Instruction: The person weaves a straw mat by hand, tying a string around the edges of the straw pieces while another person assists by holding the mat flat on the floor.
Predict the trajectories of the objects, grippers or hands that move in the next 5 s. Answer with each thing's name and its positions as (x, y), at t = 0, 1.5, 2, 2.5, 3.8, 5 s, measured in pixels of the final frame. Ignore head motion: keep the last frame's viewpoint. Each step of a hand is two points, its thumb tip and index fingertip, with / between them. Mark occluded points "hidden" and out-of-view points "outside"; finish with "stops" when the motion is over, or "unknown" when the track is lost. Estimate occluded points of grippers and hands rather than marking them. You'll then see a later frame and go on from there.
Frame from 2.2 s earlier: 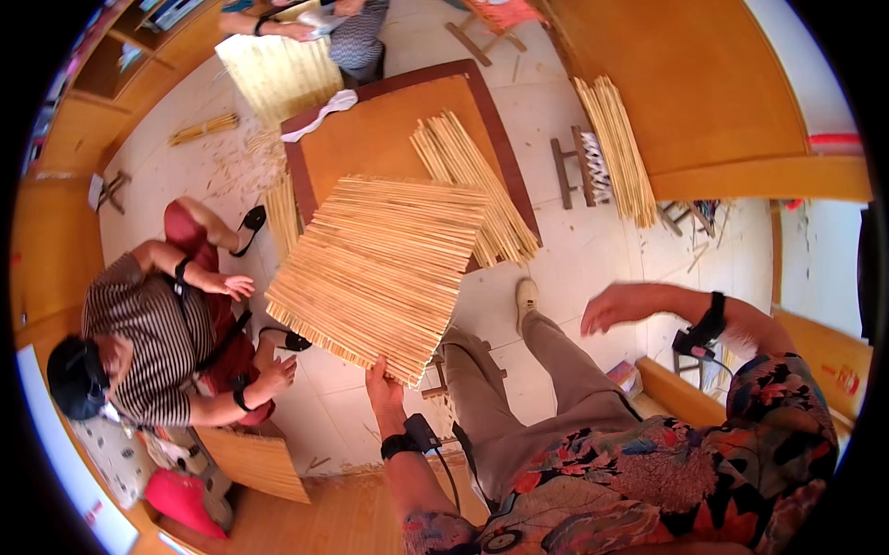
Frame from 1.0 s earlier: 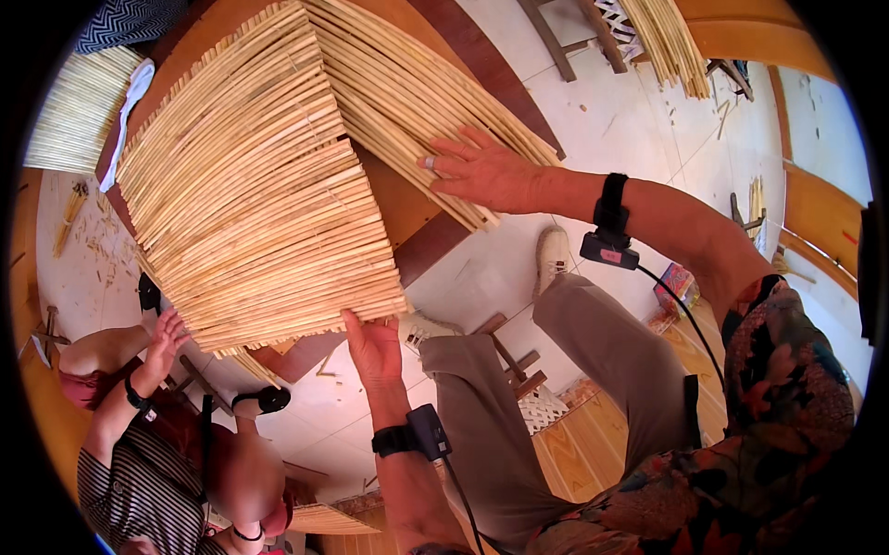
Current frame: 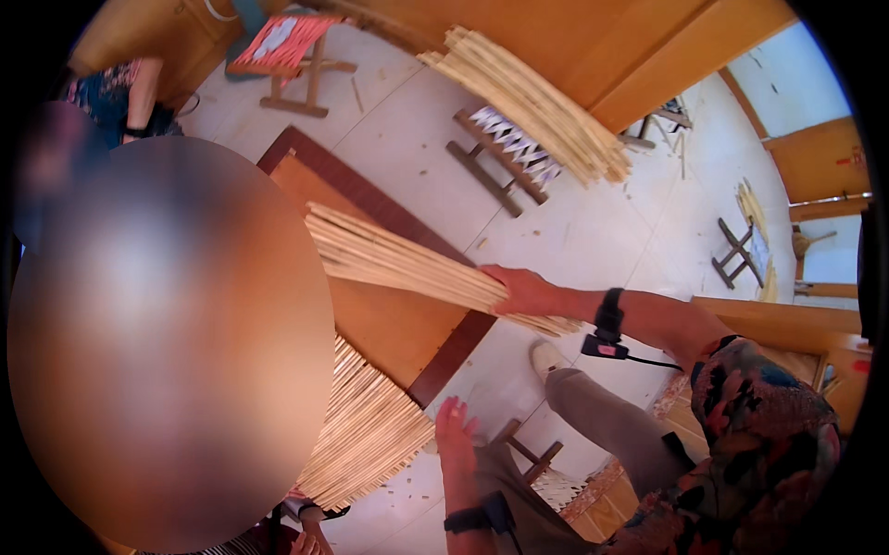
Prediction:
bundle of loose straw stalks: (431, 271) (624, 454) (649, 394) (654, 378) (566, 346) outside
left hand: (454, 410)/(451, 399) (584, 551)/(568, 548) (584, 536)/(580, 537) outside (599, 455)/(603, 445) (557, 528)/outside
right hand: (493, 312)/(479, 268) (671, 349)/(647, 309) (668, 335)/(649, 303) (678, 333)/(659, 306) (635, 317)/(622, 295) (622, 551)/outside

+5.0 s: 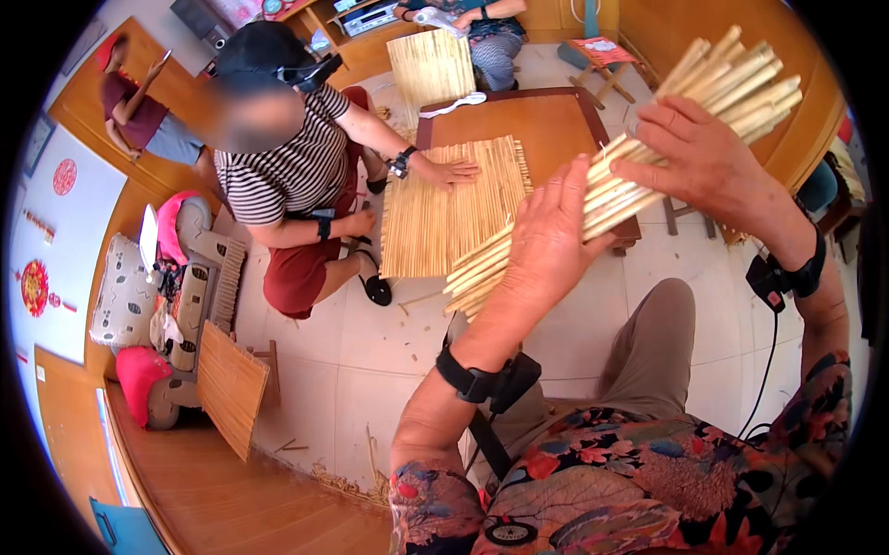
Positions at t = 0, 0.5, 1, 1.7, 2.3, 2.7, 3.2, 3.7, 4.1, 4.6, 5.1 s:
bundle of loose straw stalks: (625, 178) (557, 155) (289, 355) (393, 425) (413, 423) (415, 418) (410, 402) (411, 400) (433, 377) (437, 373) (424, 340)
left hand: (599, 239)/(581, 160) (492, 248)/(464, 163) (343, 404)/(303, 396) (399, 430)/(382, 429) (418, 424)/(405, 425) (426, 418)/(416, 419) (420, 410)/(406, 408) (416, 426)/(394, 415) (439, 408)/(423, 398) (434, 401)/(419, 389) (414, 317)/(415, 299)
right hand: (672, 169)/(641, 159) (628, 202)/(586, 200) (681, 358)/(692, 340) (690, 438)/(681, 438) (623, 341)/(610, 327) (595, 287)/(586, 276) (571, 310)/(562, 303) (574, 314)/(565, 304) (595, 308)/(585, 297) (571, 269)/(572, 263) (520, 248)/(511, 229)

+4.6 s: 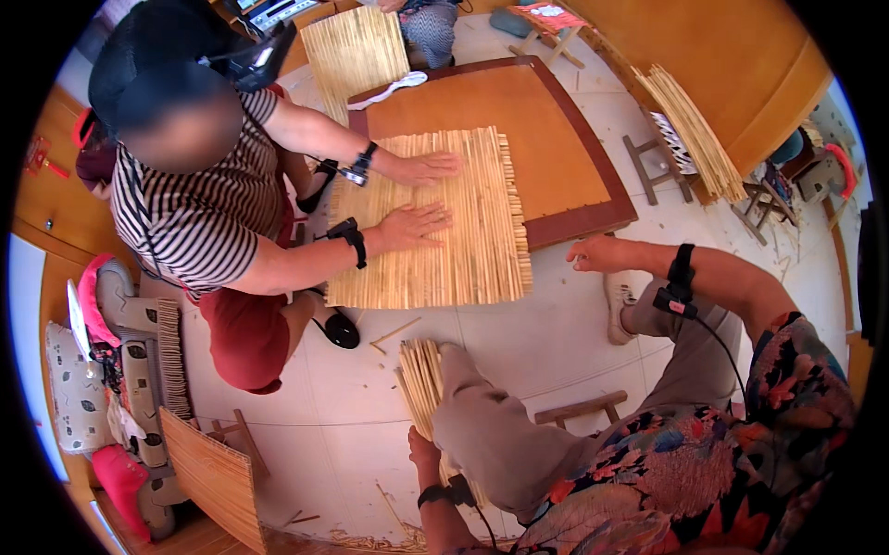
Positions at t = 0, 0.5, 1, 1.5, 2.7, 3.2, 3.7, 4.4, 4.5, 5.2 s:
bundle of loose straw stalks: (428, 402) (415, 382) stops
left hand: (436, 434)/(414, 426) (413, 376)/(406, 350) (474, 316)/(459, 293) (422, 320)/(416, 316) (450, 349)/(448, 348) (481, 353)/(475, 348) (474, 376)/(474, 358) (299, 420)/(298, 422) (308, 422)/(305, 427) (294, 395)/(296, 394)
right hand: (578, 272)/(574, 263) (524, 262)/(506, 238) (561, 266)/(562, 267) (535, 265)/(540, 264) (552, 322)/(550, 318) (515, 327)/(510, 325) (490, 382)/(489, 382) (511, 396)/(490, 394) (509, 396)/(489, 392) (514, 382)/(501, 380)

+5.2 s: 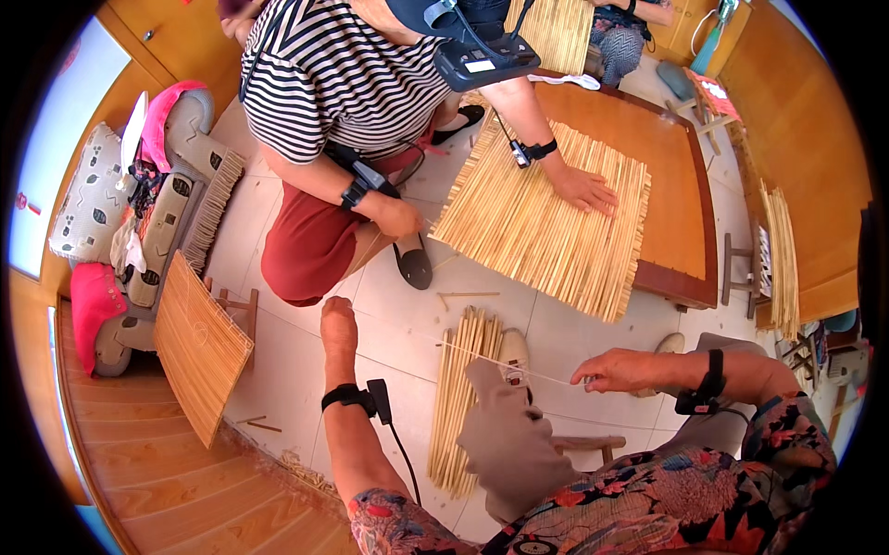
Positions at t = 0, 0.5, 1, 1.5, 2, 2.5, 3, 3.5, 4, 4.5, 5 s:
white string with needle: (486, 359) (487, 340) (559, 343) (655, 329) (681, 332) (668, 320) (664, 287) (636, 375) (700, 389) (733, 324) (774, 298)
left hand: (348, 305)/(351, 305) (380, 316)/(385, 308) (498, 335)/(505, 327) (639, 396)/(641, 390) (682, 418)/(688, 412) (674, 448)/(679, 447) (665, 452)/(662, 460) (666, 427)/(667, 432) (680, 392)/(681, 394) (623, 262)/(626, 253) (643, 243)/(645, 225)
right hand: (591, 390)/(578, 383) (603, 356)/(590, 347) (618, 361)/(608, 350) (702, 351)/(695, 350) (711, 396)/(703, 393) (649, 306)/(651, 315) (636, 303)/(639, 317) (621, 352)/(626, 358) (720, 392)/(717, 386) (785, 360)/(783, 357) (833, 336)/(827, 330)

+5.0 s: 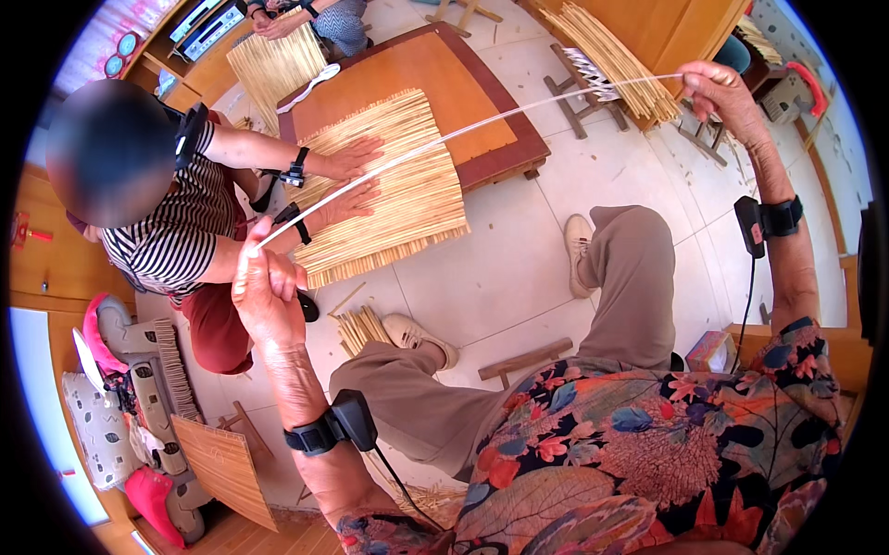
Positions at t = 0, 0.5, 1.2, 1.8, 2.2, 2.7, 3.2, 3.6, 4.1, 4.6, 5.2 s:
white string with needle: (465, 130) (475, 102) (527, 163) (416, 69) (418, 57) (450, 80) (471, 96) (455, 133) (433, 183) (454, 172) (441, 172)
left hand: (249, 250)/(264, 224) (223, 193)/(240, 165) (401, 195)/(400, 159) (385, 108)/(409, 111) (405, 127)/(419, 132) (367, 201)/(366, 203) (370, 129)/(377, 125) (378, 250)/(374, 247) (414, 257)/(431, 256) (422, 242)/(422, 236) (428, 242)/(423, 238)
right hand: (685, 75)/(673, 76) (698, 97)/(695, 99) (596, 112)/(600, 105) (427, 80)/(419, 91) outside unknown

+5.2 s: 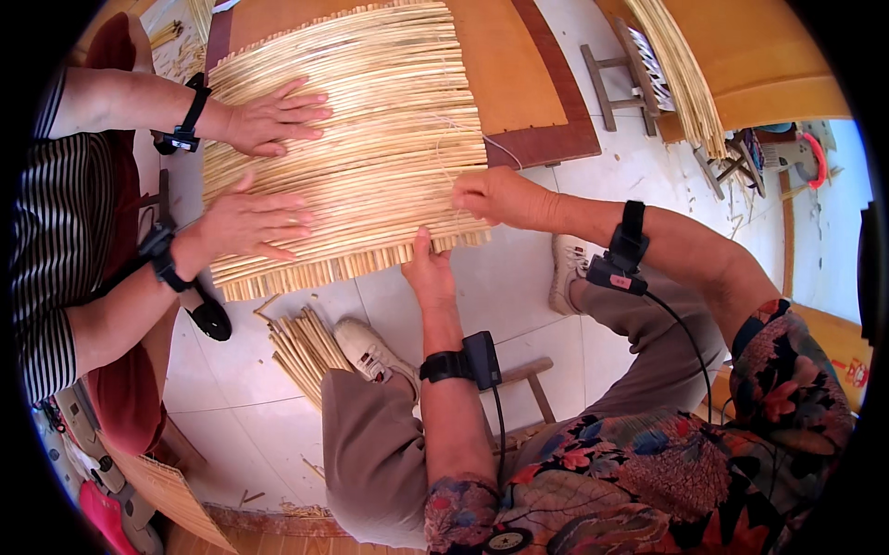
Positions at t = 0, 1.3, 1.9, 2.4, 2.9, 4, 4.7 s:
woven straw mat: (347, 150) (390, 165) (347, 185) (329, 186) (317, 196) (316, 200) (309, 204)
white string with needle: (479, 139) (477, 142) (456, 152) stops
right hand: (464, 201)/(470, 206) (523, 192)/(525, 186) (495, 220)/(494, 216) (485, 222)/(484, 219) (486, 221)/(482, 219) (496, 221)/(494, 220) (488, 218)/(484, 217)

